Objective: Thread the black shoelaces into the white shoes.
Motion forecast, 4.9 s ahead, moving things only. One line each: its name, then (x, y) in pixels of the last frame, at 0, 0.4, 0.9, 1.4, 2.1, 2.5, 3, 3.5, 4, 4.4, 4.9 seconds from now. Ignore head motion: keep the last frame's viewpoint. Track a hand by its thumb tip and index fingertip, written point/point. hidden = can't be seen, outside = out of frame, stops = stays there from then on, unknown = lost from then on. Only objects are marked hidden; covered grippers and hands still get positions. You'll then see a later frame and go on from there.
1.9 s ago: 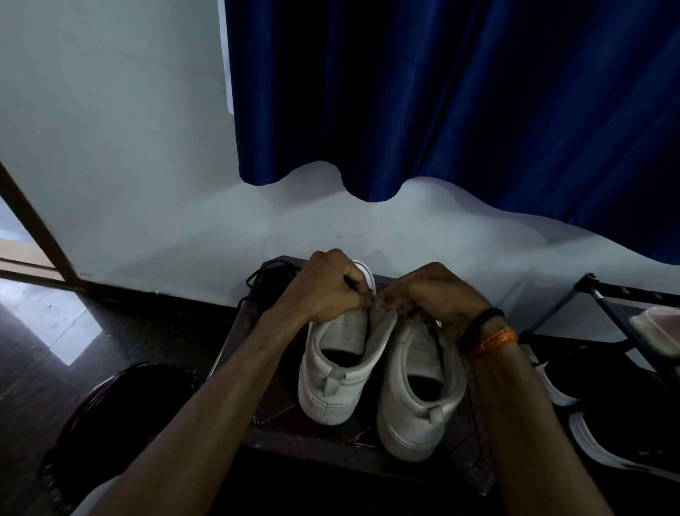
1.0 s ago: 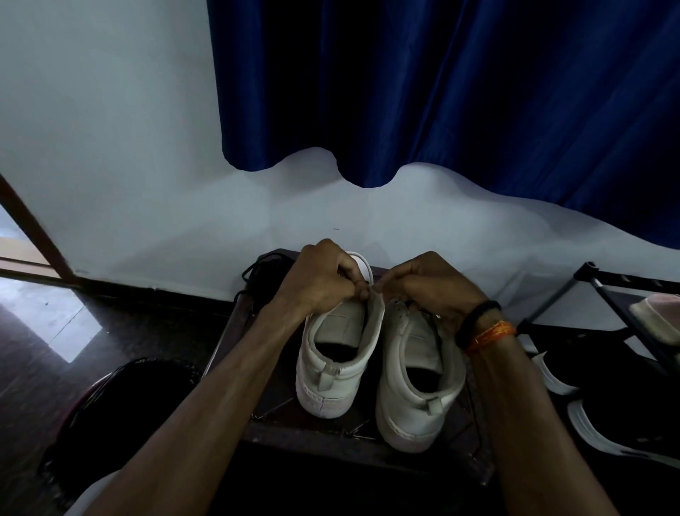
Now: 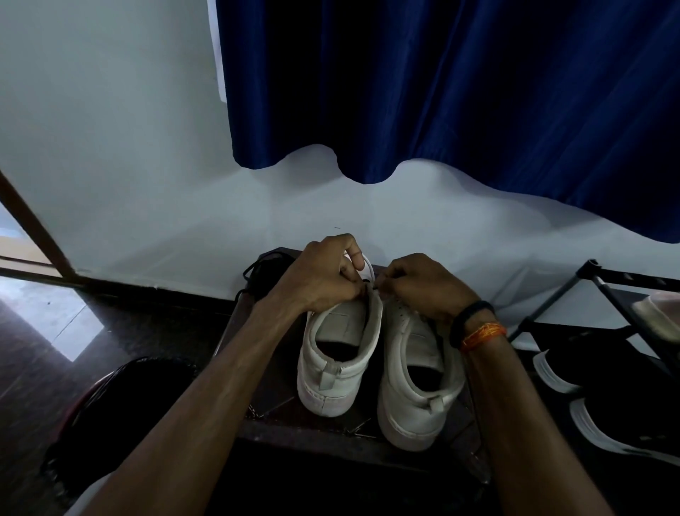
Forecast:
white sneaker: (339, 339) (339, 339) (348, 333) stops
black shoelace: (373, 283) (376, 283) (389, 270) (369, 280) (372, 280) (372, 280) (358, 277) (359, 276) (359, 278) (377, 281) (373, 265)
left hand: (358, 287)/(359, 269) (363, 288)/(361, 266) (352, 286)/(353, 267) (351, 283)/(338, 280) (352, 277)/(335, 290) (347, 299)/(327, 302) (345, 302)/(330, 302) (346, 302)/(334, 304) (336, 301)/(328, 303) (343, 301)/(329, 302) (375, 275)/(377, 246)
right hand: (376, 287)/(377, 295) (385, 285)/(376, 288) (418, 236)/(413, 240) (382, 289)/(379, 279) (399, 282)/(386, 258) (429, 257)/(417, 261) (383, 279)/(376, 280) (377, 288)/(368, 273) (396, 266)/(390, 269) (407, 251)/(413, 258) (386, 203)/(361, 224)

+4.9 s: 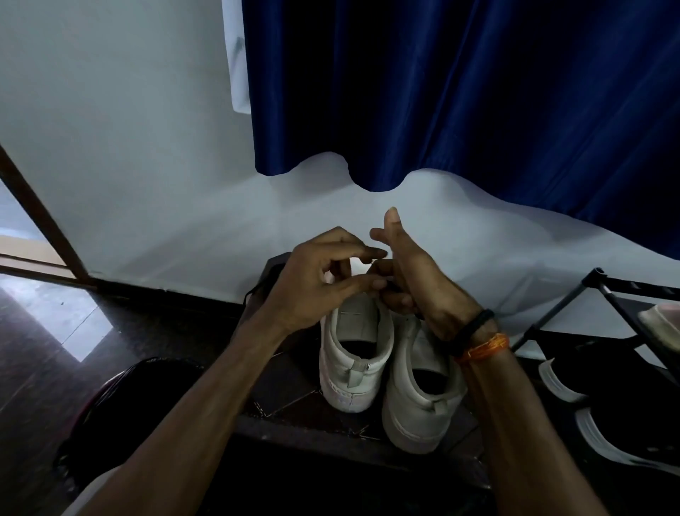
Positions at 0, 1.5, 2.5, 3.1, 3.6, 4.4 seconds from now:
black shoelace: (379, 270) (350, 281) (345, 285) (338, 283) (314, 271) (324, 284)
left hand: (381, 280)/(383, 252) (332, 292)/(333, 287) (338, 288)/(338, 286) (324, 296)/(338, 292) (259, 247)/(267, 238) (257, 259)/(250, 271)
right hand: (392, 211)/(368, 230) (352, 285)/(353, 285) (348, 286)/(348, 288) (347, 291)/(346, 288) (364, 298)/(376, 271) (383, 301)/(405, 299)

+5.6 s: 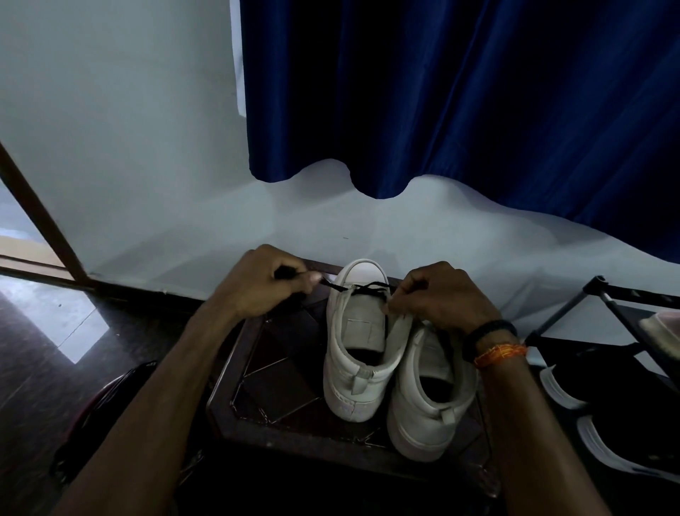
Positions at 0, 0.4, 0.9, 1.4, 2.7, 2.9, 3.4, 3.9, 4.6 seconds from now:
black shoelace: (340, 287) (327, 278) (333, 294) (333, 294) (338, 292) (338, 291) (350, 289) (346, 289) (363, 245)
left hand: (322, 276)/(313, 290) (275, 238)/(281, 237) (292, 301)/(275, 301) (311, 299)/(297, 319) (320, 305)/(322, 312) (322, 306)/(320, 311) (331, 273)/(337, 272) (332, 229)/(349, 249) (290, 229)/(295, 245)
right hand: (384, 308)/(394, 303) (386, 308)/(394, 303) (387, 299)/(395, 299) (376, 294)/(389, 291) (319, 306)/(365, 318) (336, 309)/(367, 314) (372, 305)/(381, 292) (379, 285)/(376, 237) (439, 256)/(423, 255)

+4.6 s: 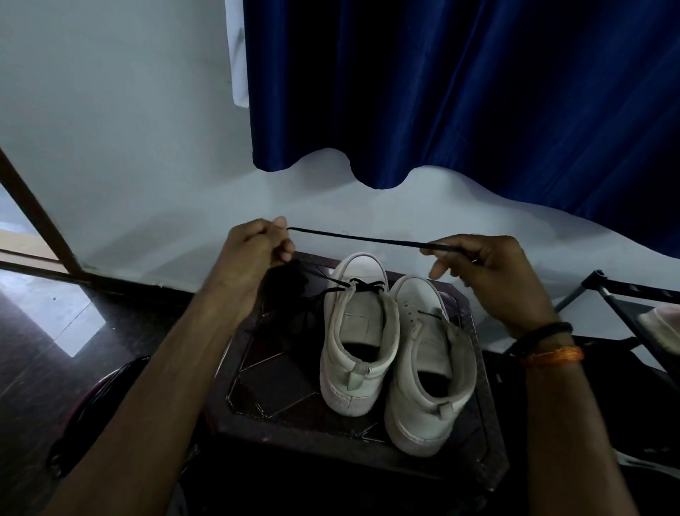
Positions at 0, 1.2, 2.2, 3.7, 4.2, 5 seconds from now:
black shoelace: (361, 238) (376, 275) (369, 282) (379, 287) stops
left hand: (287, 222)/(291, 238) (387, 265)/(375, 254) (377, 254)/(381, 248) (380, 293)/(380, 296) (378, 292)/(377, 293) (385, 291)/(382, 291)
right hand: (439, 250)/(422, 248) (372, 284)/(365, 283) (380, 253)/(382, 263) (404, 306)/(393, 299) (389, 298)/(386, 297) (393, 300)/(384, 294)

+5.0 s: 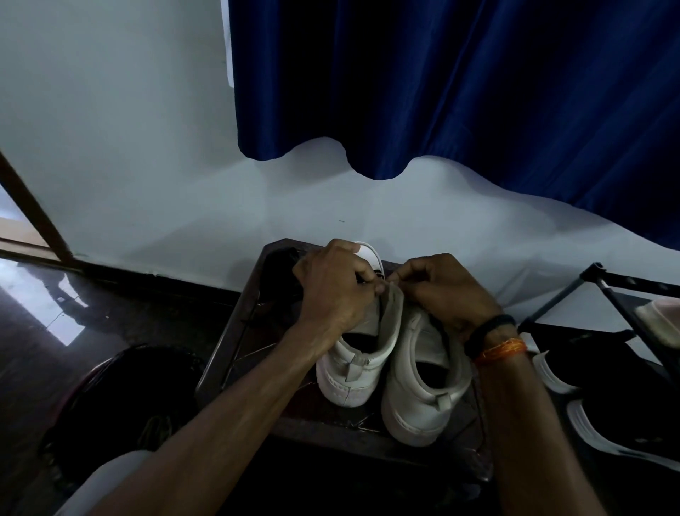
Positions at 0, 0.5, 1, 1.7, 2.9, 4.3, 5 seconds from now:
left hand: (384, 281)/(380, 282) (380, 285)/(380, 283) (383, 286)/(385, 287) (347, 298)/(351, 261) (343, 290)/(325, 298) (347, 288)/(342, 281) (363, 274)/(358, 261)
right hand: (391, 290)/(382, 285) (397, 279)/(384, 277) (388, 283)/(382, 280) (436, 260)/(433, 259) (444, 268)/(436, 274) (384, 281)/(402, 275) (415, 255)/(383, 257)

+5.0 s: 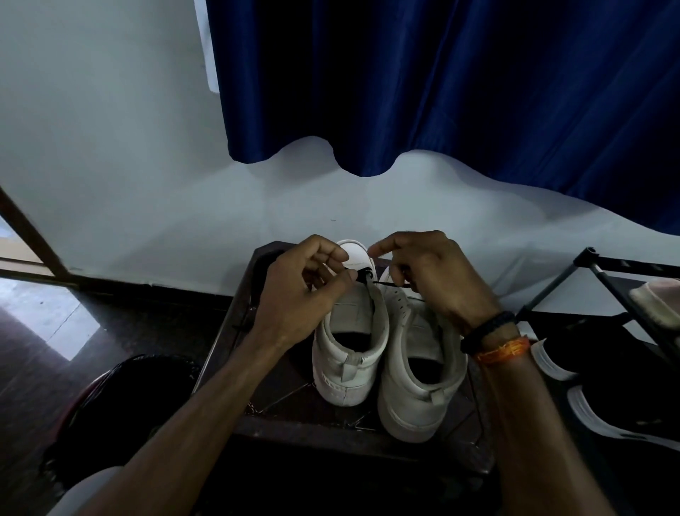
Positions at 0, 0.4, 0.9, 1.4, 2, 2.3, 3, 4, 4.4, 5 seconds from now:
black shoelace: (377, 281) (371, 275) (365, 273) (367, 271) (373, 282) (343, 273) (342, 271) (338, 272) (314, 269) (341, 276)
left hand: (351, 273)/(346, 260) (358, 266)/(363, 241) (355, 264)/(355, 257) (345, 253)/(344, 255) (338, 289)/(329, 288) (336, 285)/(327, 294) (340, 282)/(338, 292) (320, 283)/(336, 283) (274, 243)/(280, 251) (315, 301)/(309, 300)
right hand: (403, 250)/(371, 255) (363, 255)/(360, 218) (361, 254)/(354, 228) (361, 252)/(355, 243) (381, 237)/(381, 233) (348, 276)/(348, 274) (348, 279)/(346, 283) (342, 280)/(341, 276) (349, 290)/(345, 271) (346, 298)/(385, 264)

